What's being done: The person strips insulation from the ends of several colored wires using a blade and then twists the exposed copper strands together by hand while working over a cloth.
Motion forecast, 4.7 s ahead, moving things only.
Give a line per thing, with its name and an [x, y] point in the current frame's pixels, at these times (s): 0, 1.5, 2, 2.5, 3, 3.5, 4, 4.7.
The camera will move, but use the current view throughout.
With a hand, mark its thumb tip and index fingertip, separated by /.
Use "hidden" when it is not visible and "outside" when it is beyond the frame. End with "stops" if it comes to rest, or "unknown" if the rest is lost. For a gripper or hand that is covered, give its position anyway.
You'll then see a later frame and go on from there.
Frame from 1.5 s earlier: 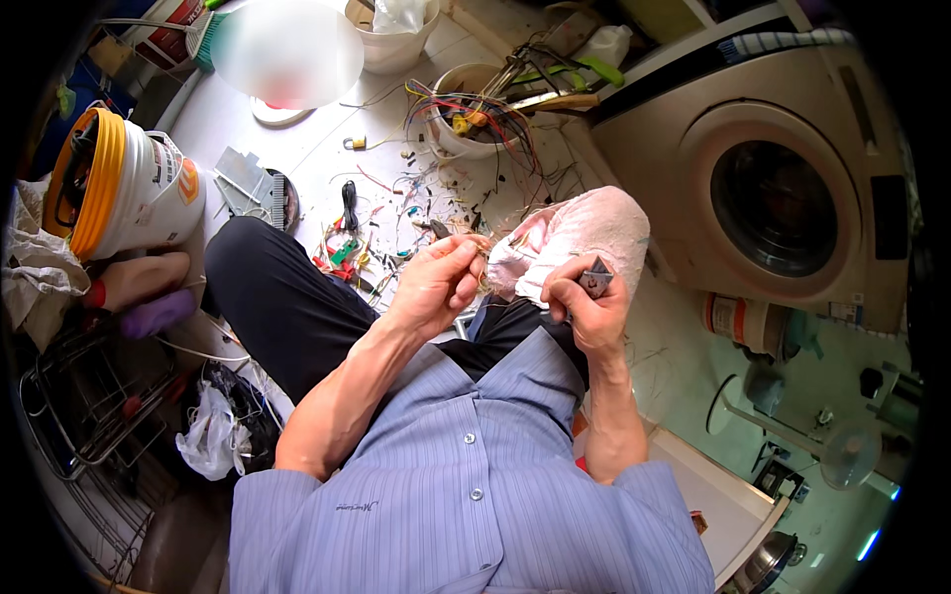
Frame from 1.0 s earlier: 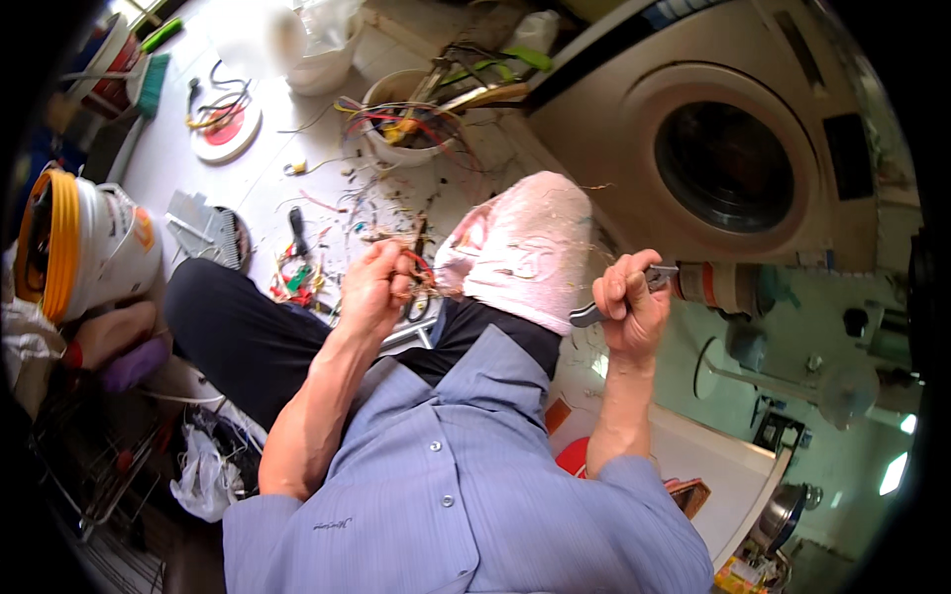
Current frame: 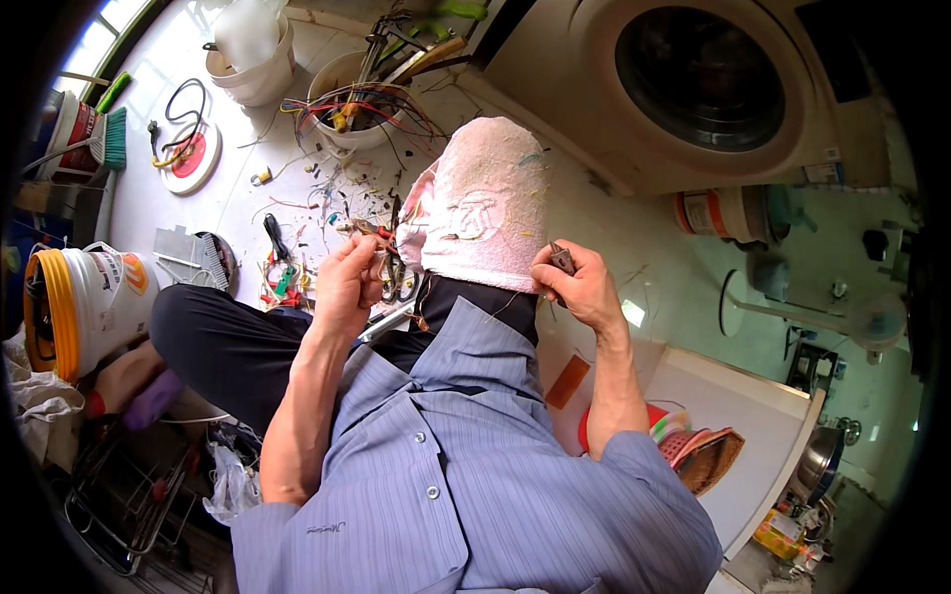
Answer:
metal utility knife: [562, 264] [505, 240] [451, 274] [480, 292] [470, 272] [406, 304] [448, 253] [459, 220]
bundle of bare copper strands: [380, 260] [451, 265] [412, 239] [375, 225] [372, 237] [377, 259] [416, 255] [431, 217]
left hand: [368, 233]/[375, 247] [459, 276]/[467, 284] [397, 219]/[417, 230] [338, 196]/[347, 205] [339, 196]/[346, 209] [340, 206]/[347, 218] [386, 225]/[402, 210] [405, 250]/[411, 212]
right hand: [538, 270]/[540, 274] [471, 238]/[469, 231] [424, 269]/[421, 253] [453, 281]/[449, 255] [445, 264]/[441, 258] [393, 304]/[389, 290] [417, 259]/[426, 217] [435, 224]/[435, 214]

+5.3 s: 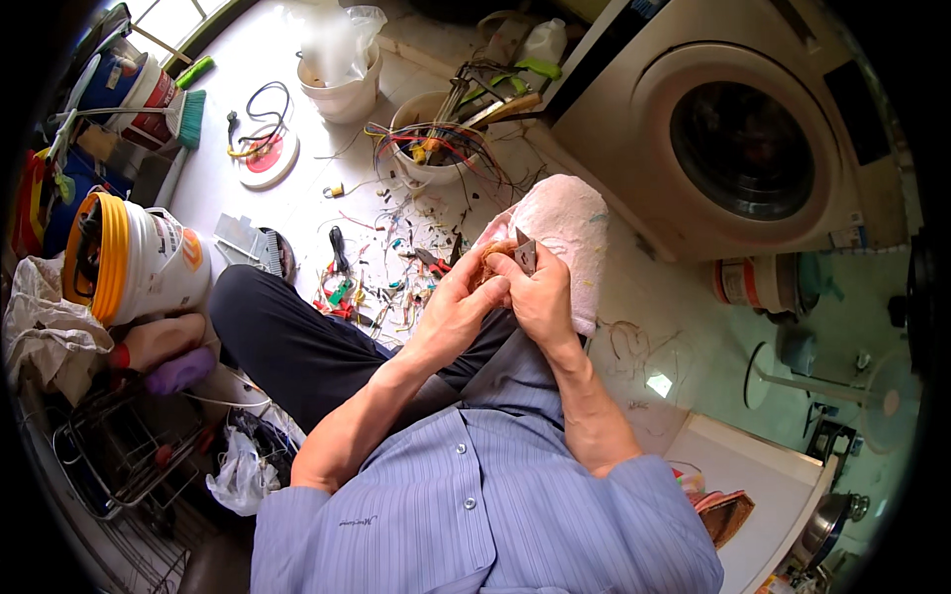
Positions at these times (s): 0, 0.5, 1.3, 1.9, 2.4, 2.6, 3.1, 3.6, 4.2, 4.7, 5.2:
metal utility knife: [525, 260] [573, 269] [538, 274] [498, 303] [530, 286] [535, 283] [537, 292] [536, 282] [555, 266] [559, 275] [563, 274]
bundle of bare copper strands: [498, 251] [486, 272] [502, 281] [487, 276] [500, 273] [502, 274] [500, 278] [486, 273] [491, 286] [501, 302] [495, 301]
left hand: [501, 273]/[507, 244] [481, 266]/[498, 254] [503, 289]/[520, 281] [476, 269]/[497, 252] [484, 272]/[495, 261] [481, 272]/[486, 268] [481, 269]/[493, 272] [490, 278]/[496, 263] [501, 290]/[508, 285] [499, 294]/[509, 289] [499, 283]/[509, 286]
right hand: [496, 256]/[497, 251] [540, 274]/[538, 256] [513, 270]/[514, 250] [489, 299]/[488, 264] [510, 280]/[506, 267] [499, 295]/[503, 266] [512, 286]/[512, 277] [503, 284]/[503, 269] [522, 271]/[520, 266] [533, 271]/[532, 277] [528, 279]/[522, 274]

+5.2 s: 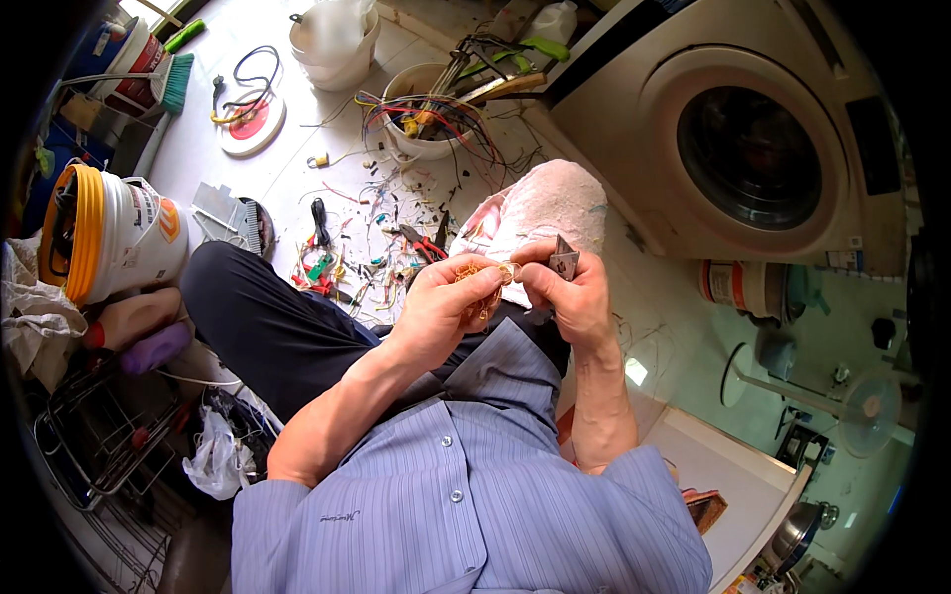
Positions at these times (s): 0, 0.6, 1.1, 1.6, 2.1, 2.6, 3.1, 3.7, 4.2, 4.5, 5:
metal utility knife: [560, 267] [563, 271] [557, 268] [552, 276] [558, 270] [633, 280] [569, 410] [587, 400] [594, 351] [672, 255] [621, 167]
bundle of bare copper strands: [484, 288] [489, 293] [487, 287] [485, 281] [493, 280] [606, 257] [588, 389] [630, 331] [630, 331] hidden hidden
left hand: [492, 272]/[502, 276] [494, 272]/[510, 278] [469, 257]/[505, 255] [483, 281]/[495, 258] [482, 274]/[497, 266] [434, 240]/[439, 227] [413, 246]/[412, 248] [410, 252]/[407, 255] [377, 216]/[375, 219] [347, 185]/[342, 184] [342, 205]/[341, 209]
right hand: [523, 270]/[517, 264] [521, 270]/[520, 269] [519, 265]/[516, 261] [515, 276]/[512, 269] [528, 267]/[528, 273] [617, 260]/[612, 267] [580, 386]/[579, 389] [590, 377]/[588, 380] [600, 324]/[596, 324] [666, 231]/[660, 223] [605, 172]/[601, 161]

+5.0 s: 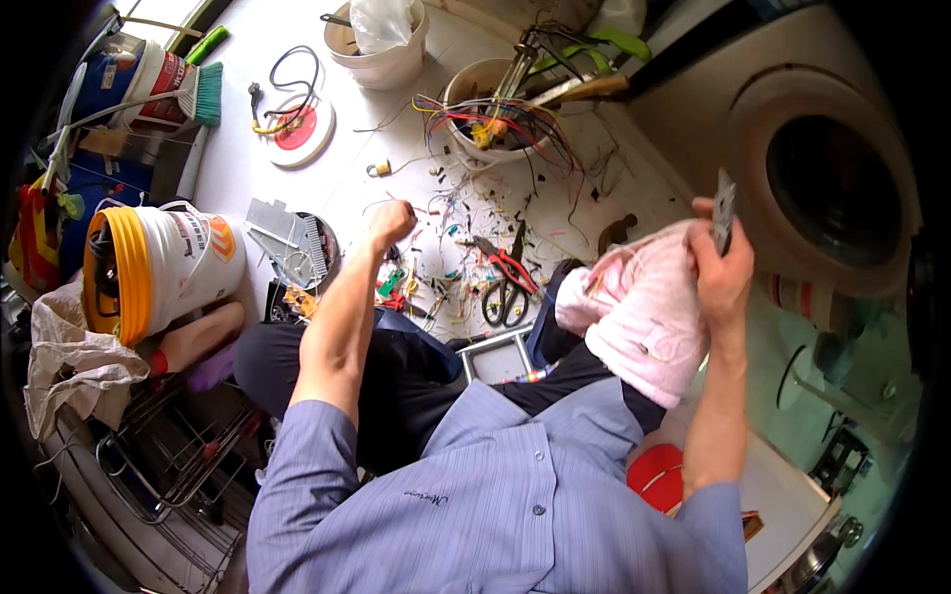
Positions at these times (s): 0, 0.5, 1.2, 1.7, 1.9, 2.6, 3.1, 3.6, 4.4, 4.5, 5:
metal utility knife: [722, 220] [746, 234] [754, 249] [748, 245] stops
left hand: [411, 215]/[410, 218] [452, 260]/[445, 260] [459, 251]/[455, 244] [441, 220]/[432, 217] [443, 226]/[438, 231] [434, 216]/[431, 218] [403, 189]/[401, 192] [389, 184]/[384, 181] [433, 106]/[428, 97] [472, 89]/[472, 82] [513, 123]/[511, 121]
right hand: [706, 225]/[701, 208] [719, 236]/[722, 222] [729, 243]/[734, 231] [725, 242]/[728, 231] [721, 242]/[724, 230] stops

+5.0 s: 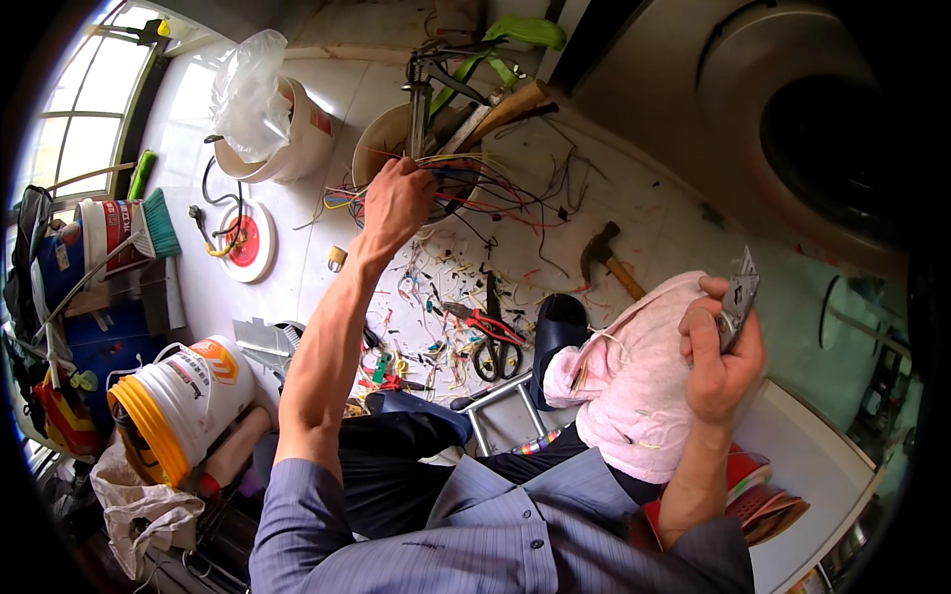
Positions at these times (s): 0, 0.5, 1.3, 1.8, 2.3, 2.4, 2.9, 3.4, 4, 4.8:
metal utility knife: [736, 304] [728, 304] [733, 303] [745, 300] [740, 300] [739, 297] [721, 288] [650, 372] [667, 337] [612, 352]
long red insulated wire: hidden hidden hidden hidden hidden [477, 209] [460, 215] [608, 392] [616, 353] [602, 327]
left hand: [430, 184]/[428, 182] [433, 162]/[431, 158] [429, 157]/[430, 153] [428, 206]/[435, 196] [428, 197]/[431, 195] [425, 195]/[427, 190] [401, 222]/[397, 217] [587, 418]/[584, 417] [586, 380]/[583, 387] [580, 346]/[568, 336]
right hand: [700, 313]/[704, 287] [692, 313]/[697, 288] [700, 311]/[704, 287] [709, 311]/[711, 284] [706, 311]/[707, 285] [706, 309]/[706, 282] [726, 295]/[692, 263] [628, 370]/[613, 374] [665, 353]/[667, 324] [602, 371]/[609, 346]

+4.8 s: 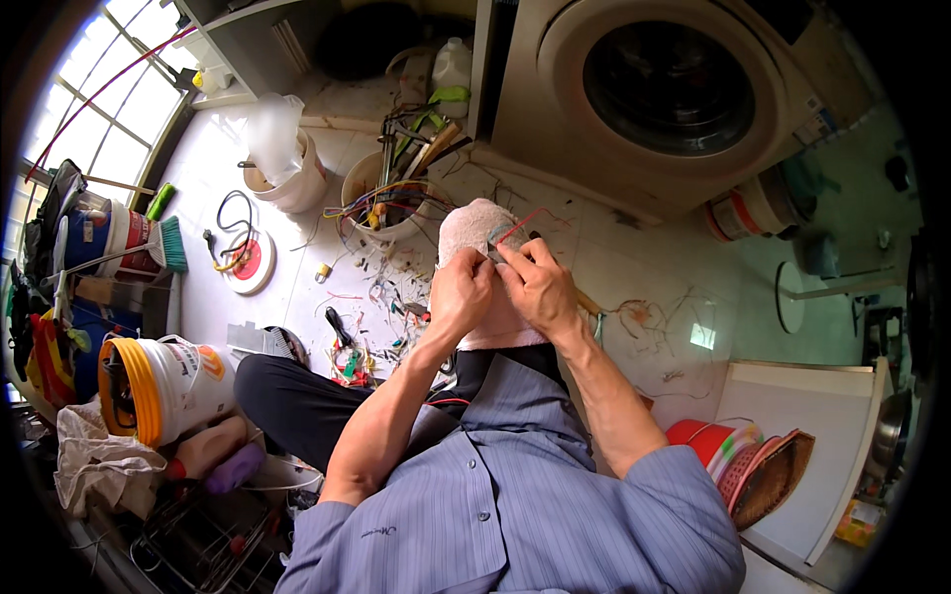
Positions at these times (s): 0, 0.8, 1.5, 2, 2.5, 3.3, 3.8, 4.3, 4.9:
long red insulated wire: [498, 242] [488, 255] [490, 256] [495, 250] [494, 253] [489, 259] [501, 246] [499, 253] [495, 263]
left hand: [487, 262]/[481, 264] [474, 278]/[472, 288] [474, 283]/[471, 285] [481, 264]/[481, 277] [478, 269]/[480, 282] [464, 295]/[467, 299] [484, 267]/[487, 281] [477, 279]/[481, 290] [454, 318]/[452, 319]

